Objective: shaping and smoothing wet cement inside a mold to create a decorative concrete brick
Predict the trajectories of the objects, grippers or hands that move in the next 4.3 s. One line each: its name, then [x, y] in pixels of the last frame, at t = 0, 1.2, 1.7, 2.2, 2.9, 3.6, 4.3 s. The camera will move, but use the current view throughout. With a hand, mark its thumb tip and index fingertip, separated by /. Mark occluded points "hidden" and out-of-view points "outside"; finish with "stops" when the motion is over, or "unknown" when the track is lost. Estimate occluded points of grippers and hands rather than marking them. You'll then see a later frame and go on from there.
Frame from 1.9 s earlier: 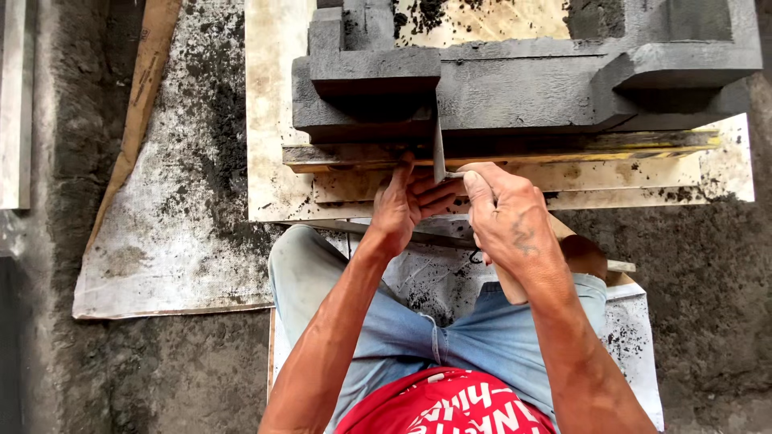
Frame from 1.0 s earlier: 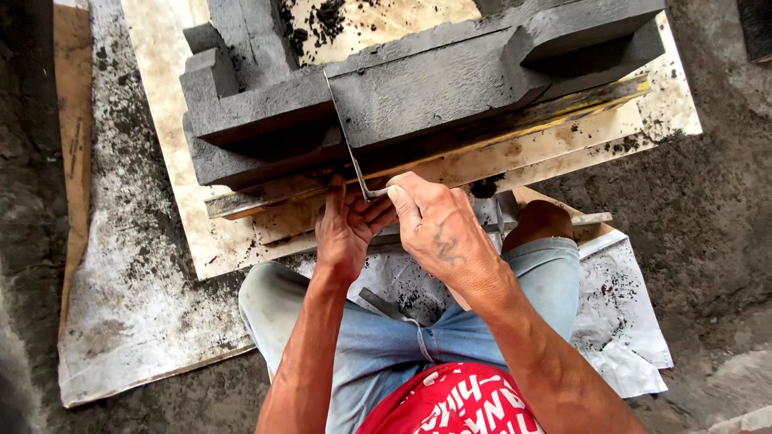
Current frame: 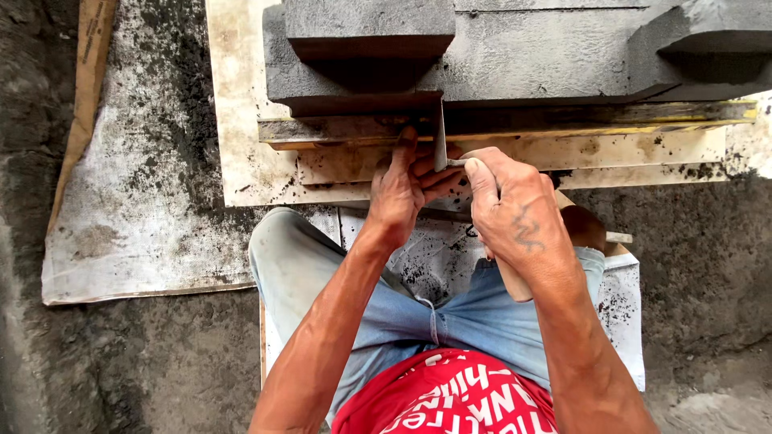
steel trowel with wooden handle: [443, 158] [625, 274] [704, 247] [660, 153] [655, 145] [653, 142] [650, 142]
right hand: [462, 160]/[445, 169] [580, 320]/[613, 293] [633, 297]/[606, 285] [606, 185]/[587, 186] [599, 169]/[585, 182] [603, 168]/[584, 181] [602, 168]/[582, 175]

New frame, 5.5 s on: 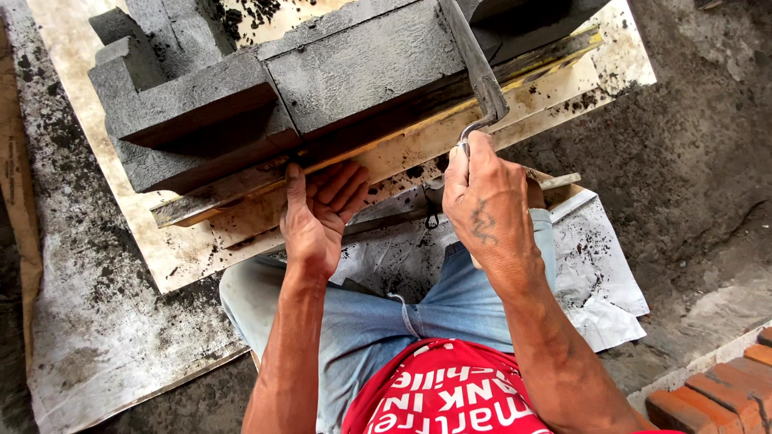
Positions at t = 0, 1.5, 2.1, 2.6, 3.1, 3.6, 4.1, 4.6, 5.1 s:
steel trowel with wooden handle: [493, 107] [486, 117] [557, 257] [500, 195] [487, 174] [463, 136] [461, 140] stops
right hand: [463, 148]/[459, 161] [457, 154]/[453, 163] [520, 314]/[531, 319] [514, 223]/[510, 249] [501, 199]/[507, 235] [482, 148]/[476, 174] [475, 159]/[479, 173] [460, 156]/[464, 172] [469, 156]/[470, 167]

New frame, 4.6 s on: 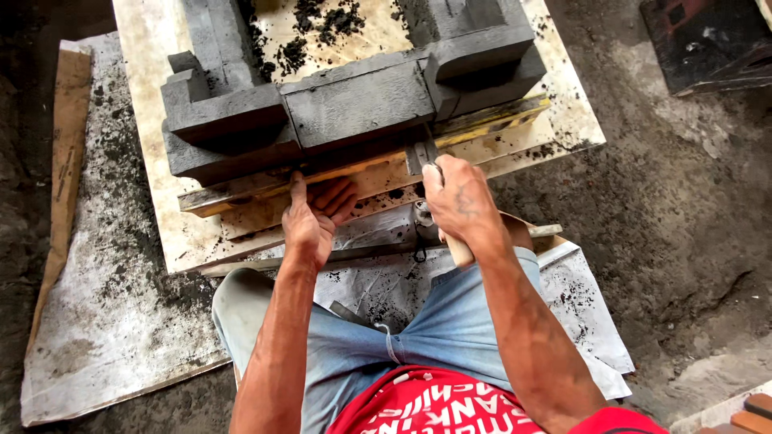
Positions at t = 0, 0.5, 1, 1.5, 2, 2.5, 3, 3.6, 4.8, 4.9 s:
steel trowel with wooden handle: [423, 158] [423, 157] [439, 217] [434, 293] [438, 200] [401, 177] [372, 181] [381, 181] [436, 269] [441, 294]
right hand: [425, 171]/[430, 187] [430, 170]/[435, 183] [461, 242]/[454, 253] [450, 322]/[453, 325] [451, 222]/[438, 230] [410, 193]/[410, 217] [377, 199]/[378, 219] [392, 201]/[391, 221] [458, 308]/[457, 318] [459, 334]/[461, 327]

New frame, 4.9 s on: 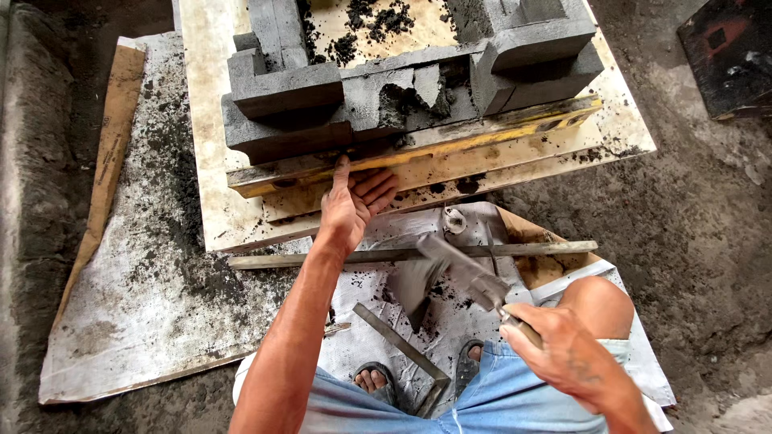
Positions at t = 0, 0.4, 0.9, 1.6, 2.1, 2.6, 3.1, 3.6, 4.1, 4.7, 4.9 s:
steel trowel with wooden handle: [484, 289] [466, 201] [408, 178] [385, 180] [370, 182] [385, 181] [392, 179] [505, 302] [476, 167] [451, 165] [482, 232]
right hand: [503, 331]/[504, 326] [478, 221]/[468, 237] [421, 193]/[411, 215] [393, 194]/[393, 219] [378, 198]/[383, 223] [402, 194]/[398, 218] [413, 196]/[407, 214] [510, 340]/[519, 335] [487, 183]/[488, 216] [464, 184]/[466, 210] [500, 266]/[522, 284]

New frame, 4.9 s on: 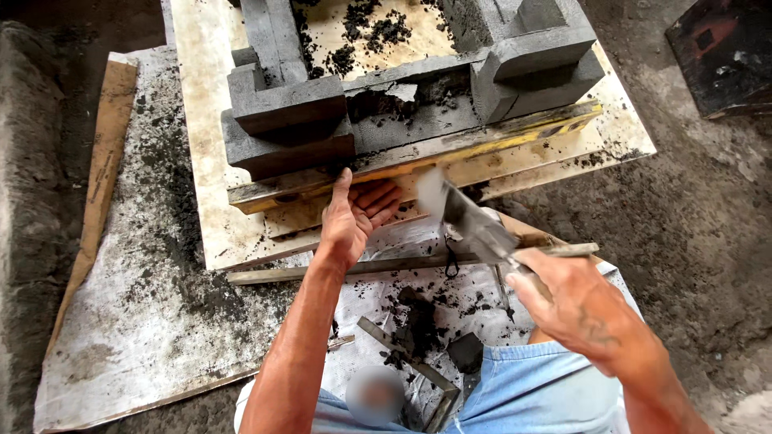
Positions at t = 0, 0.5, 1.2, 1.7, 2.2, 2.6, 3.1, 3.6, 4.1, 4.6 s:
steel trowel with wooden handle: [492, 242] [487, 178] [423, 177] [382, 187] [480, 258] [463, 173] [386, 182] [474, 192] [407, 181] [431, 210]
right hand: [513, 277]/[536, 295] [502, 193]/[509, 213] [437, 184]/[444, 206] [394, 199]/[401, 216] [504, 296]/[513, 292] [474, 188]/[475, 214] [388, 203]/[396, 222] [485, 210]/[491, 240] [421, 198]/[419, 216] [454, 230]/[451, 225]

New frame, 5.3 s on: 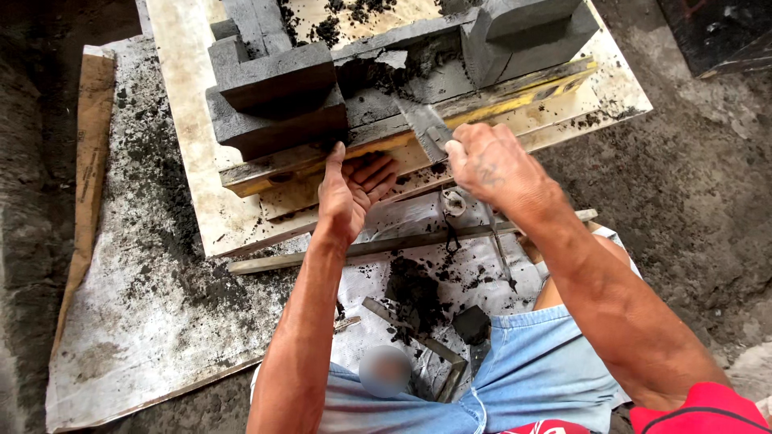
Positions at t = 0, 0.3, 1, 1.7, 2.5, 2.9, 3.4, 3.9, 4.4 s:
steel trowel with wooden handle: [434, 137] [454, 130] [470, 122] [517, 186] [474, 124] [499, 156] [490, 137] [451, 128] [472, 196]
right hand: [444, 151]/[450, 151] [474, 137]/[473, 156] [498, 125]/[496, 157] [533, 224]/[542, 216] [483, 148]/[493, 163] [528, 159]/[527, 180] [510, 145]/[510, 172] [460, 146]/[466, 154] [495, 219]/[500, 216]

